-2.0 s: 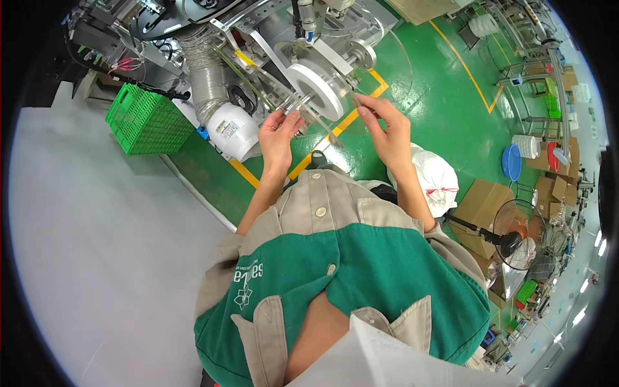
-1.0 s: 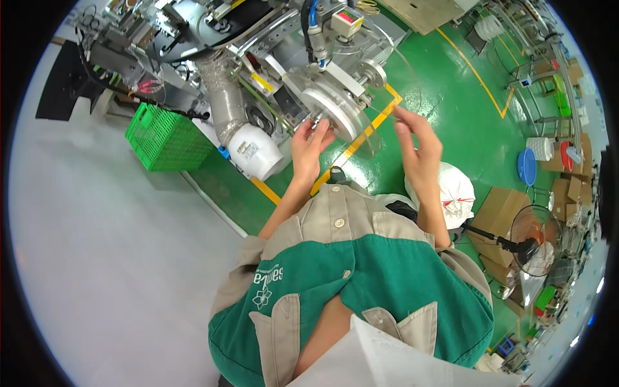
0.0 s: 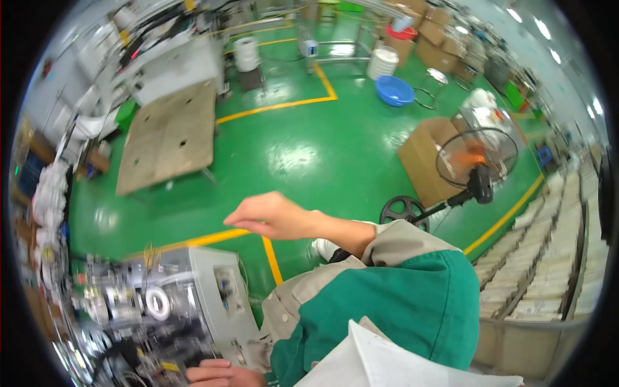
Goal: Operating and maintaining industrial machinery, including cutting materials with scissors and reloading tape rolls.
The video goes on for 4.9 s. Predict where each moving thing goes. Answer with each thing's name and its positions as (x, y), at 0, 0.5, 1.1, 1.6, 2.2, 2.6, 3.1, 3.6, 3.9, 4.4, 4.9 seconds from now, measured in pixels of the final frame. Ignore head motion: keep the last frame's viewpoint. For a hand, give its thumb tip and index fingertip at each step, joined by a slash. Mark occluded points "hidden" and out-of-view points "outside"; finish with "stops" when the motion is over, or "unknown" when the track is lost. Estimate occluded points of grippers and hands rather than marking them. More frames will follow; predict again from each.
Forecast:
orange tape dispenser: hidden (502, 122) (502, 122) (502, 122) (502, 122) (502, 118) (502, 120) (506, 104) (509, 100) (505, 117) (503, 110)
strip of clear tape: hidden hidden hidden hidden hidden hidden hidden hidden (507, 111) (505, 103) (502, 95)
left hand: outside/(213, 384) (207, 24)/(204, 34) outside outside (462, 12)/(465, 12) (487, 50)/(488, 53) (506, 109)/(505, 111) (509, 108)/(507, 110) (509, 111)/(507, 112) (509, 102)/(510, 102) (504, 95)/(504, 96)
right hand: (240, 228)/(231, 224) (319, 7)/(325, 1) outside (438, 1)/(436, 2) (487, 64)/(488, 63) (500, 106)/(504, 110) (501, 112)/(506, 119) (504, 100)/(505, 109) (504, 98)/(505, 107) (502, 119)/(502, 125) (499, 114)/(500, 118)

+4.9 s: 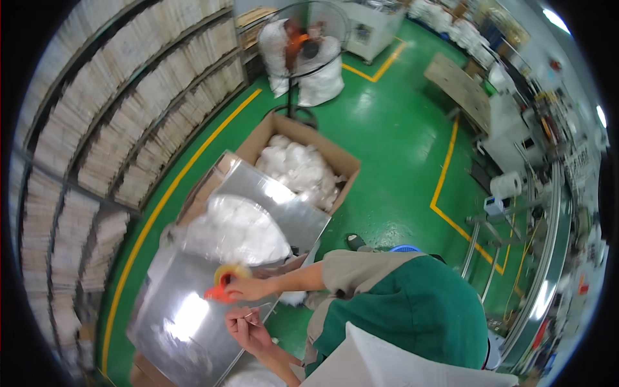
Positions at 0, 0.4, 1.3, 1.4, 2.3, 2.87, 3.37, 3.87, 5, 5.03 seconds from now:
orange tape dispenser: (227, 284) (382, 164) hidden hidden hidden hidden hidden hidden hidden hidden
gold-handled scissors: hidden hidden outside outside (386, 7) (395, 4) outside outside outside outside
strip of clear tape: (253, 310) (399, 101) (410, 13) (404, 8) outside outside outside outside outside outside
left hand: (242, 318)/(242, 317) (393, 90)/(391, 87) (404, 8)/(403, 8) (399, 4)/(397, 4) outside outside outside outside outside outside
right hand: (233, 298)/(225, 292) (401, 100)/(392, 102) (415, 13)/(414, 14) (409, 9)/(409, 9) (390, 11)/(390, 10) (390, 4)/(393, 4) outside outside outside outside

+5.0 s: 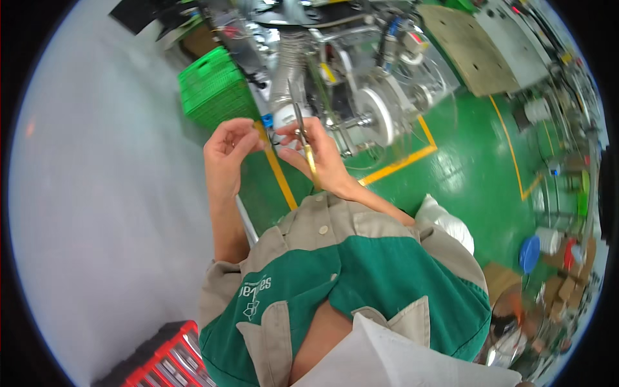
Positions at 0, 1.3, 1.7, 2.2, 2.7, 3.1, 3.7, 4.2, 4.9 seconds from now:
gold-handled scissors: (304, 138) (369, 171) (376, 164) (374, 168) (373, 162) (377, 151) (376, 146) (377, 158) (378, 153)
strip of clear tape: (270, 134) (350, 140) (358, 135) (365, 134) (366, 134) (368, 129) (362, 131) (363, 133) (367, 130)
left hand: (254, 134)/(251, 121) (338, 125)/(350, 131) (356, 122)/(357, 125) (366, 120)/(366, 122) (367, 120)/(367, 122) (367, 120)/(366, 122) (355, 130)/(364, 125) (363, 121)/(365, 124) (368, 122)/(367, 124)
right hand: (285, 156)/(295, 130) (355, 150)/(372, 162) (365, 149)/(377, 159) (362, 154)/(373, 163) (363, 150)/(375, 155) (369, 140)/(381, 146) (366, 136)/(379, 142) (367, 140)/(379, 150) (366, 144)/(378, 148)

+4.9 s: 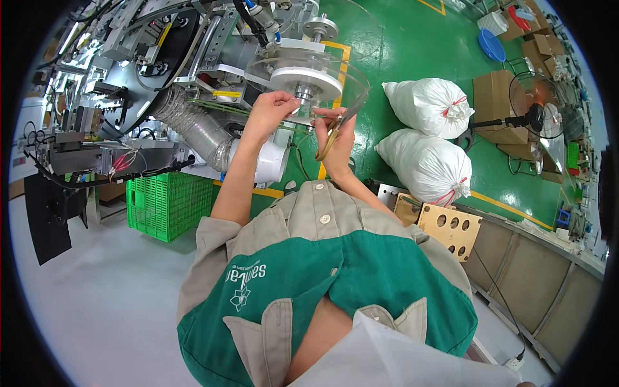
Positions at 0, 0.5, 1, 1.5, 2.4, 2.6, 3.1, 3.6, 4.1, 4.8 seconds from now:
gold-handled scissors: (340, 118) (335, 116) (336, 118) (317, 110) (314, 108) (315, 107) (317, 111) (320, 112) (331, 102) (381, 84)
strip of clear tape: (306, 108) (306, 108) (307, 113) (304, 113) (299, 104) (297, 104) (288, 104) (299, 105) stops
left hand: (298, 102)/(297, 104) (298, 103)/(297, 105) (291, 115)/(291, 112) (294, 115)/(295, 111) (292, 103)/(294, 101) (291, 102)/(292, 101) (283, 105)/(283, 104) (292, 102)/(301, 104) (292, 98)/(303, 105) (294, 105)/(294, 105)
right hand: (319, 120)/(331, 113) (318, 117)/(328, 108) (320, 112)/(331, 106) (312, 116)/(319, 103) (314, 117)/(320, 100) (314, 117)/(320, 101) (314, 117)/(322, 105) (314, 119)/(321, 106) (318, 114)/(329, 99) (371, 82)/(384, 75)

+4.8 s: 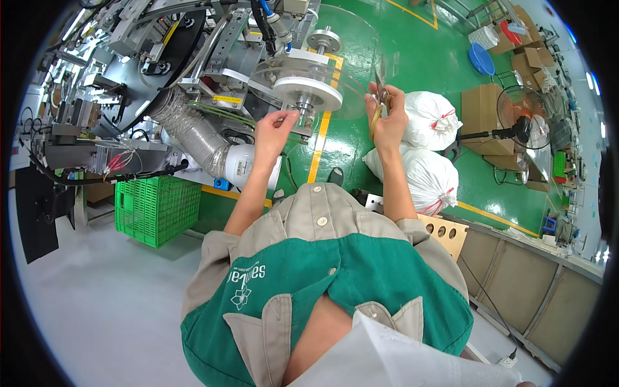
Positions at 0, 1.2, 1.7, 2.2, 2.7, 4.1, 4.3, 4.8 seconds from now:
gold-handled scissors: (379, 99) (370, 89) (370, 88) (369, 87) (369, 86) (369, 88) (376, 88) (355, 146)
strip of clear tape: (300, 115) (300, 127) (301, 119) (303, 117) (302, 113) (297, 111) (290, 109) (320, 113)
left hand: (293, 115)/(292, 115) (295, 124)/(291, 121) (296, 115)/(295, 113) (289, 112)/(296, 114) (300, 114)/(296, 112) (298, 111)/(292, 108) (288, 112)/(285, 110) (294, 109)/(306, 109)
right hand: (369, 97)/(382, 90) (361, 89)/(372, 81) (360, 89)/(371, 81) (361, 89)/(371, 81) (360, 89)/(370, 81) (359, 90)/(372, 81) (366, 92)/(380, 83) (351, 168)/(338, 158)

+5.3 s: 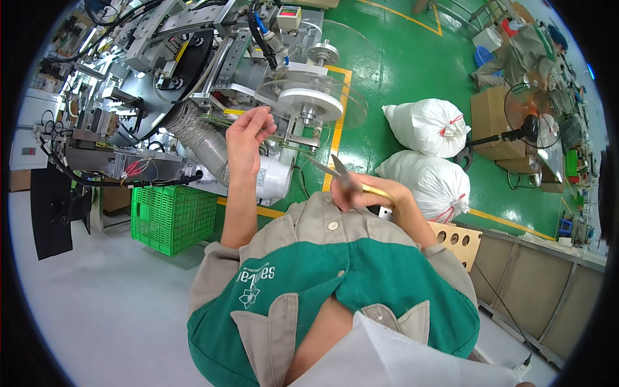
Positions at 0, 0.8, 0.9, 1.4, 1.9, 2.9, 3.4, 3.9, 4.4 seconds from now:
gold-handled scissors: (348, 182) (326, 160) (326, 160) (323, 169) (384, 151) (433, 116) (432, 109) (432, 106) (480, 100)
strip of clear tape: (274, 113) (306, 133) (307, 133) (303, 145) (306, 119) hidden hidden hidden hidden
left hand: (265, 111)/(268, 107) (300, 130)/(294, 133) (300, 131)/(296, 132) (299, 144)/(298, 144) (303, 119)/(300, 118) (304, 119)/(287, 114) (304, 119)/(287, 113) (295, 118)/(279, 114) (475, 76)/(479, 78)
right hand: (346, 199)/(335, 194) (311, 170)/(323, 164) (313, 169)/(324, 168) (314, 176)/(326, 178) (367, 153)/(379, 153) (423, 118)/(427, 119) (422, 110)/(426, 111) (422, 107)/(428, 105) (487, 109)/(469, 111)

